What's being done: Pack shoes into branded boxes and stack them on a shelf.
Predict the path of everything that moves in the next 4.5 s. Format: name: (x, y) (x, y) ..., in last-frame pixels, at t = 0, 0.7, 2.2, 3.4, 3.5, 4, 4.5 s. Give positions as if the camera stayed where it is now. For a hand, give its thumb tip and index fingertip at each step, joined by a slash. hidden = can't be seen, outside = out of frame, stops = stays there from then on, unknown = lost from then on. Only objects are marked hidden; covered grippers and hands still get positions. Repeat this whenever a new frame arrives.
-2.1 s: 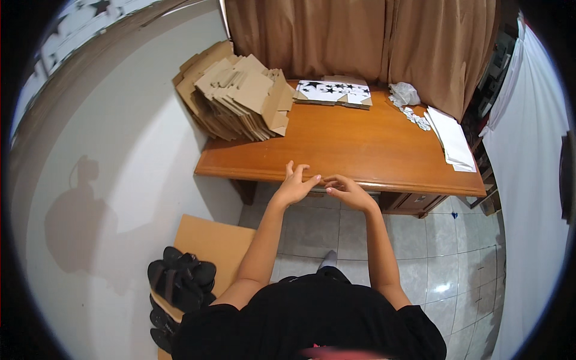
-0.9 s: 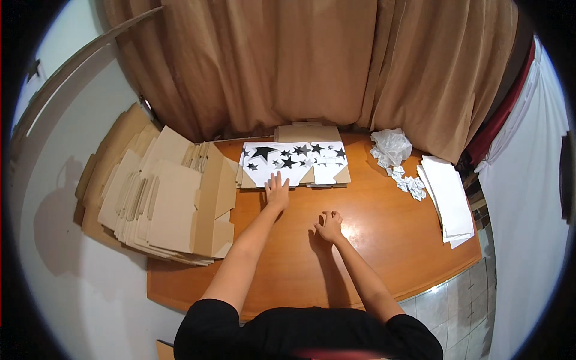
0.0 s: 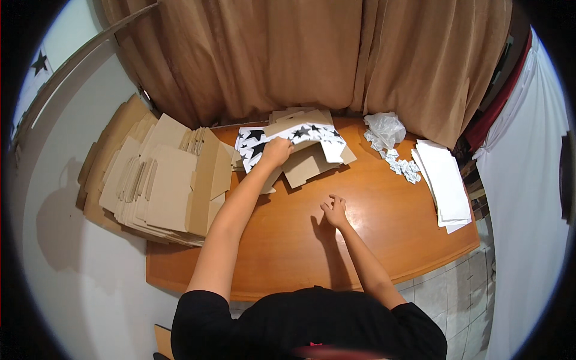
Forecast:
white star-patterned shoe box: (297, 144) (343, 164) (332, 224) (334, 229) stops
left hand: (291, 149)/(287, 149) (292, 170)/(290, 168) (300, 242)/(271, 220) (325, 253)/(302, 217) (326, 253)/(304, 219) (329, 256)/(311, 223) (330, 256)/(311, 224)
right hand: (320, 206)/(329, 195) (379, 186)/(379, 178) (370, 220)/(378, 206) (387, 218)/(396, 207) (398, 215)/(397, 212) (352, 228)/(354, 217) (351, 229)/(363, 199)

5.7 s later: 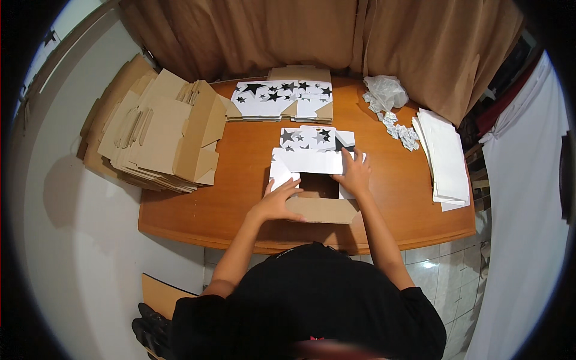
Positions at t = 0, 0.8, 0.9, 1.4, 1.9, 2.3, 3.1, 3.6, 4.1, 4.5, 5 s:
white star-patterned shoe box: (319, 177) (316, 172) (316, 172) (317, 173) (316, 141) (322, 162) (323, 162) (321, 162) (324, 159) (359, 158) (370, 152)
left hand: (303, 222)/(301, 193) (294, 172)/(275, 155) (293, 173)/(275, 155) (284, 181)/(270, 182) (325, 180)/(297, 153) (349, 201)/(361, 192) (280, 192)/(280, 187) (282, 186)/(279, 183) (283, 179)/(279, 164) (312, 174)/(309, 159) (384, 192)/(388, 181)
right hand: (335, 176)/(346, 149) (340, 173)/(346, 153) (339, 174)/(344, 153) (339, 172)/(351, 153) (346, 167)/(349, 159) (362, 168)/(358, 168) (361, 195)/(362, 186) (364, 194)/(365, 189) (364, 188)/(368, 181) (391, 186)/(395, 182) (434, 190)/(441, 185)

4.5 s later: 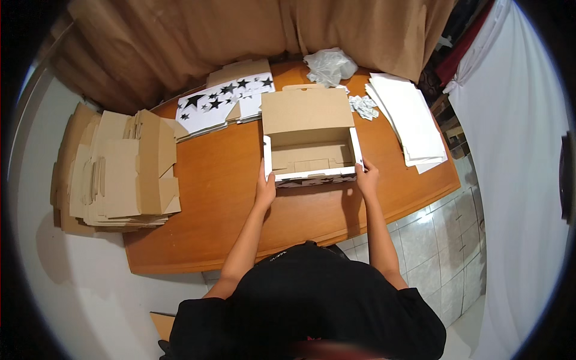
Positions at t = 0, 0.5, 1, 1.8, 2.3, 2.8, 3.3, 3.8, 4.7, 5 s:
white star-patterned shoe box: (311, 147) (321, 139) (321, 139) (321, 139) (320, 149) (284, 162) (276, 168) stops
white wrapping paper sheet: (406, 117) (406, 117) (412, 116) (346, 134) (321, 143) (321, 143) (282, 167) (281, 156) stops
left hand: (272, 173)/(265, 158) (350, 174)/(351, 161) (368, 178)/(370, 167) (317, 146)/(315, 143) (282, 155)/(271, 144) (246, 176)/(239, 167) (278, 200)/(275, 186) (294, 188)/(292, 179) (285, 212)/(281, 195) (282, 211)/(278, 196)
right hand: (357, 163)/(361, 158) (406, 155)/(412, 148) (413, 152)/(416, 149) (320, 177)/(322, 172) (360, 145)/(366, 137) (330, 162)/(337, 152) (283, 152)/(283, 131) (280, 146)/(281, 129) (303, 153)/(310, 133) (315, 173)/(326, 157)

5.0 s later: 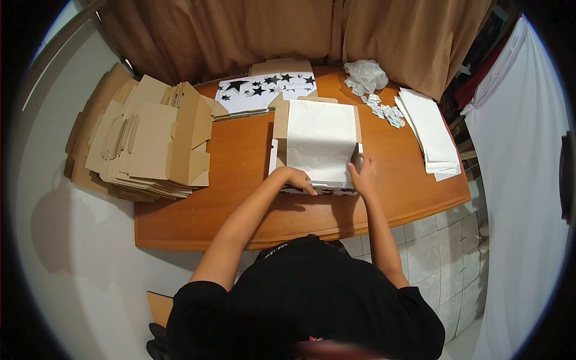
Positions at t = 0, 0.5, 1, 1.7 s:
white star-patterned shoe box: (316, 155) (298, 163) (283, 186) (283, 282)
white wrapping paper sheet: (321, 145) (300, 149) (279, 159) (279, 159)
left hand: (315, 198)/(309, 186) (301, 201)/(291, 185) (274, 255)/(256, 247) outside
right hand: (350, 165)/(361, 153) (334, 174)/(340, 155) (299, 193)/(301, 172) outside

